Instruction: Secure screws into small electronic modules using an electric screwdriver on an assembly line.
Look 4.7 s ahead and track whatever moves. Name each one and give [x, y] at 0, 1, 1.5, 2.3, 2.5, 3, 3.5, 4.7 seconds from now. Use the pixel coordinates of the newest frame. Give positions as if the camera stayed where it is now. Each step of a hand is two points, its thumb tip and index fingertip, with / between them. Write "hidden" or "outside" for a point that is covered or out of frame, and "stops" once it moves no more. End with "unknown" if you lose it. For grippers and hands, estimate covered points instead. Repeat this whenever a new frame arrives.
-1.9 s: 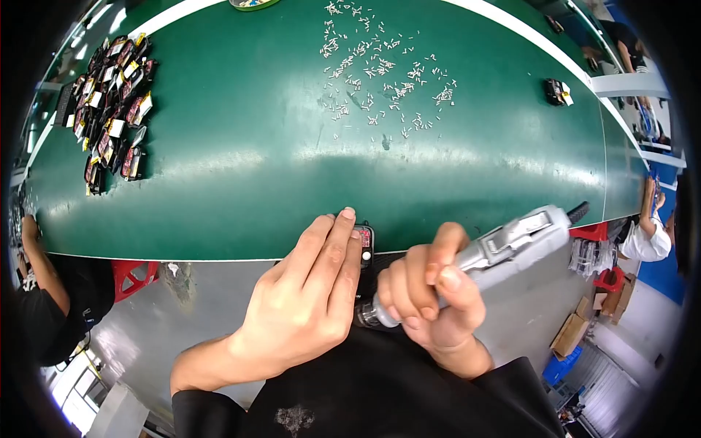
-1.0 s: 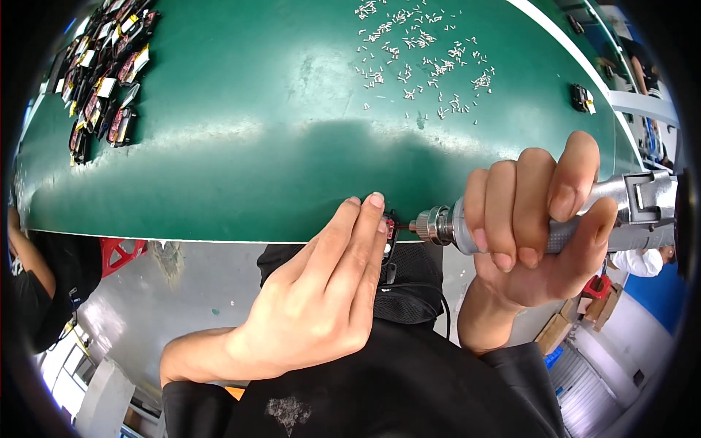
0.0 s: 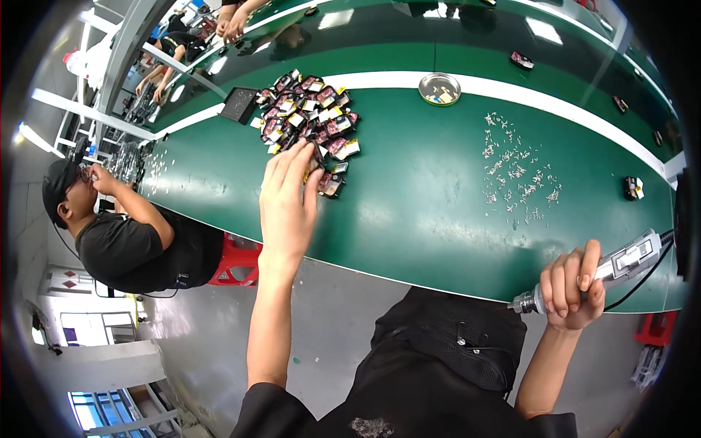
grey electric screwdriver: [588, 277] [579, 275] [592, 284] [591, 303] [592, 303] [594, 301] [590, 280] [574, 270]
black electronic module with tag: hidden hidden hidden hidden hidden hidden [489, 44] [516, 203]
small silver screw: hidden hidden hidden [494, 313] [495, 313] [501, 310] [501, 294] [496, 304]
left hand: [315, 172]/[313, 144] [472, 177]/[473, 175] [473, 262]/[470, 265] [490, 308]/[494, 311] [492, 310]/[495, 310] [497, 306]/[498, 305] [438, 167]/[437, 167] [442, 235]/[479, 201]
right hand: [601, 283]/[587, 282] [582, 271]/[569, 281] [605, 270]/[592, 281] [640, 285]/[625, 291] [641, 284]/[625, 292] [638, 283]/[621, 292] [605, 263]/[594, 269] [573, 268]/[563, 273]

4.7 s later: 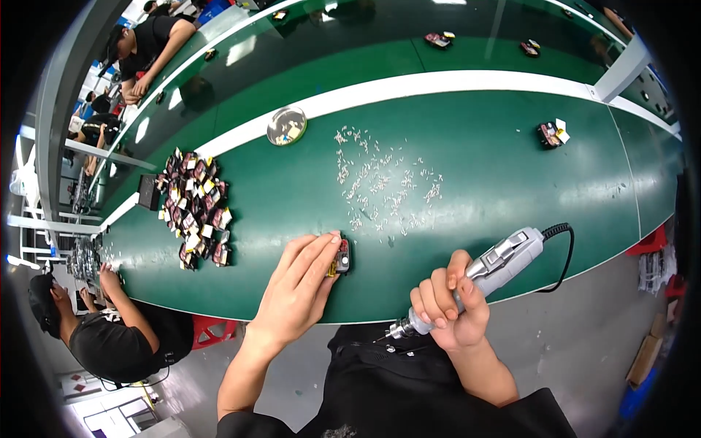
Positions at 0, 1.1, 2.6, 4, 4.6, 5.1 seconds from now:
grey electric screwdriver: [471, 278] [422, 333] [439, 291] [488, 278] stops
black electronic module with tag: [341, 256] [357, 326] [353, 311] [184, 241] hidden hidden
left hand: [326, 277]/[341, 239] [368, 322]/[371, 303] [366, 327]/[376, 305] [218, 244]/[206, 222] [340, 229]/[341, 212] [336, 217]/[335, 213]
right hand: [467, 278]/[458, 284] [396, 332]/[398, 333] [499, 277]/[444, 276] [514, 267]/[500, 266] [491, 269]/[482, 276] [493, 273]/[482, 280]

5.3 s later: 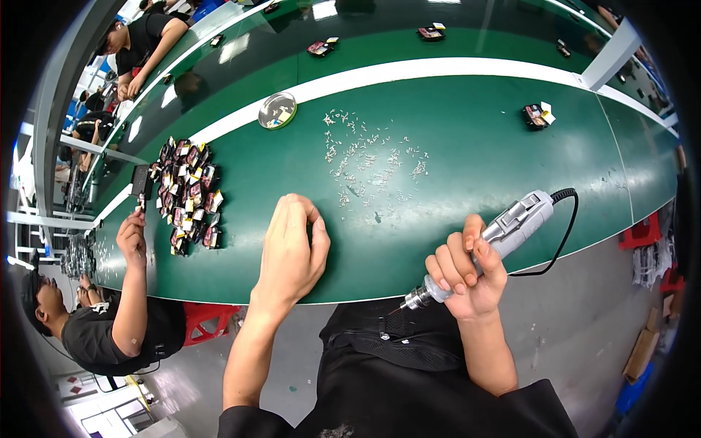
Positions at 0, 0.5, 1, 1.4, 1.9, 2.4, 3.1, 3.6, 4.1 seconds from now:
grey electric screwdriver: [482, 247] [480, 278] [479, 283] [487, 284] [500, 257] [462, 253] [456, 260] [424, 287] [412, 309]
black electronic module with tag: hidden hidden hidden hidden [276, 59] [276, 59] [273, 135] [333, 272] [360, 281]
small silver screw: hidden [373, 312] [374, 313] [384, 307] [403, 296] [359, 307] [359, 315] [335, 340] hidden
left hand: [316, 222]/[313, 221] [363, 306]/[365, 305] [369, 311]/[374, 311] [379, 305]/[376, 308] [395, 299]/[392, 301] [279, 102]/[270, 82] [282, 154]/[274, 126] [333, 286]/[331, 261] [352, 291]/[355, 272]
right hand: [483, 238]/[473, 247] [534, 240]/[511, 250] [539, 245]/[516, 252] [534, 255]/[513, 261] [525, 228]/[513, 236] [465, 235]/[458, 242] [446, 257]/[443, 258] [420, 285]/[418, 287] [382, 309]/[383, 306]

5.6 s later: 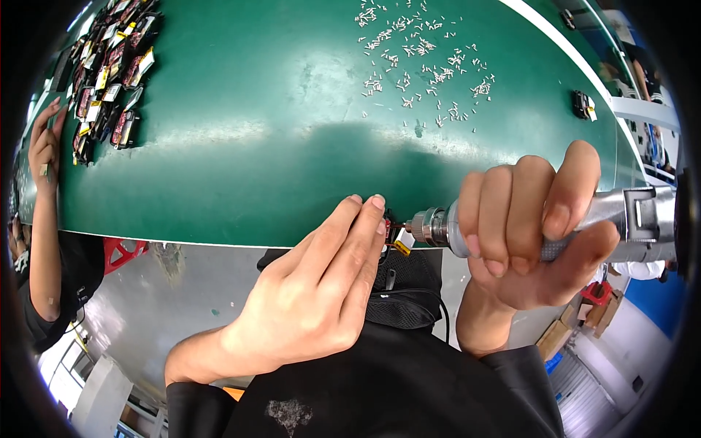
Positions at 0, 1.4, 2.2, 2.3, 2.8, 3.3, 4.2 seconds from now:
grey electric screwdriver: [548, 221] [533, 218] [539, 219] [543, 219] [580, 265] [577, 275] [503, 221]
small silver screw: hidden hidden hidden hidden [403, 280] [409, 270] [362, 282]
left hand: [348, 262]/[367, 223] [317, 67]/[330, 37] [315, 68]/[318, 66] [315, 112]/[314, 118] [393, 266]/[398, 266] [399, 263]/[400, 268] outside
right hand: [624, 225]/[559, 214] [538, 217]/[520, 220] [533, 218]/[522, 221] [538, 215]/[524, 221] [629, 239]/[625, 250] [627, 260]/[615, 268] [507, 208]/[494, 212]

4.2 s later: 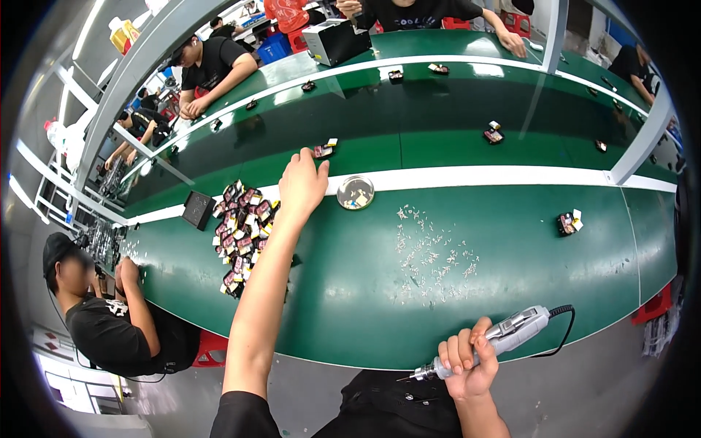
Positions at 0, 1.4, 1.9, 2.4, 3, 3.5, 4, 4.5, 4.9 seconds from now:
grey electric screwdriver: [482, 344] [481, 349] [480, 351] [464, 366] [460, 370] [486, 337] [472, 330] [462, 335] [516, 339]
black electronic module with tag: [322, 150] [381, 315] [384, 321] [406, 333] [415, 349] [415, 353] [415, 354] [414, 353] [337, 308]
small silver screw: [399, 380] [397, 385] [398, 389] [386, 400] [402, 375] [417, 350] hidden hidden hidden
left hand: [326, 164]/[310, 159] [374, 334]/[394, 312] [370, 325]/[381, 313] [389, 340]/[398, 322] [396, 361]/[408, 342] [391, 367]/[407, 346] [393, 368]/[408, 347] [395, 368]/[408, 347] [327, 321]/[328, 299]
right hand: [482, 336]/[478, 340] [481, 336]/[475, 345] [480, 343]/[477, 348] [448, 363]/[448, 365] [441, 368]/[440, 368] [525, 315]/[490, 324] [505, 309]/[475, 321] [427, 352]/[447, 344] [524, 354]/[515, 345]

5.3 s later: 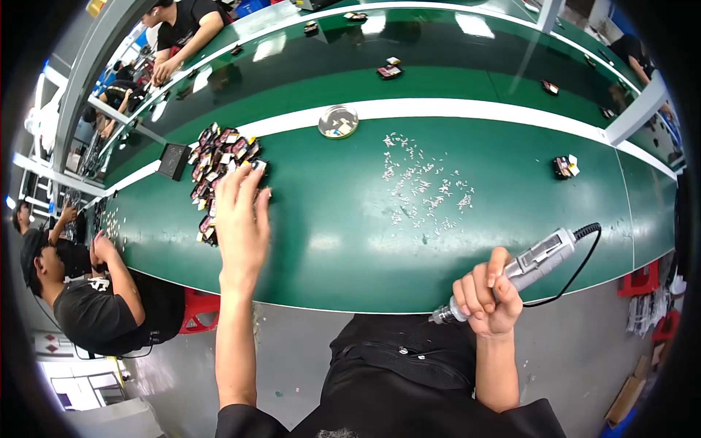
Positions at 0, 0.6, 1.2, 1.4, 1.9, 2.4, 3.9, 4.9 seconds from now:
grey electric screwdriver: [506, 275] [511, 272] [521, 277] [530, 283] [520, 290] [519, 281] [488, 281] [448, 318]
black electronic module with tag: [389, 71] [389, 71] [389, 71] [389, 71] hidden hidden [393, 251] [405, 286]
small silver screw: hidden hidden hidden [408, 311] [417, 315] [427, 309] [397, 327] hidden
left hand: [266, 193]/[260, 172] [377, 181]/[379, 176] [388, 271]/[388, 270] [405, 299]/[406, 300] [412, 312]/[415, 318] [422, 306]/[418, 299] [376, 279]/[389, 246] [390, 312]/[398, 288]
right hand: [503, 278]/[496, 282] [505, 270]/[498, 276] [526, 267]/[517, 273] [564, 256]/[549, 266] [562, 264]/[545, 273] [555, 247]/[542, 260] [478, 276]/[476, 279] [416, 316]/[419, 317]

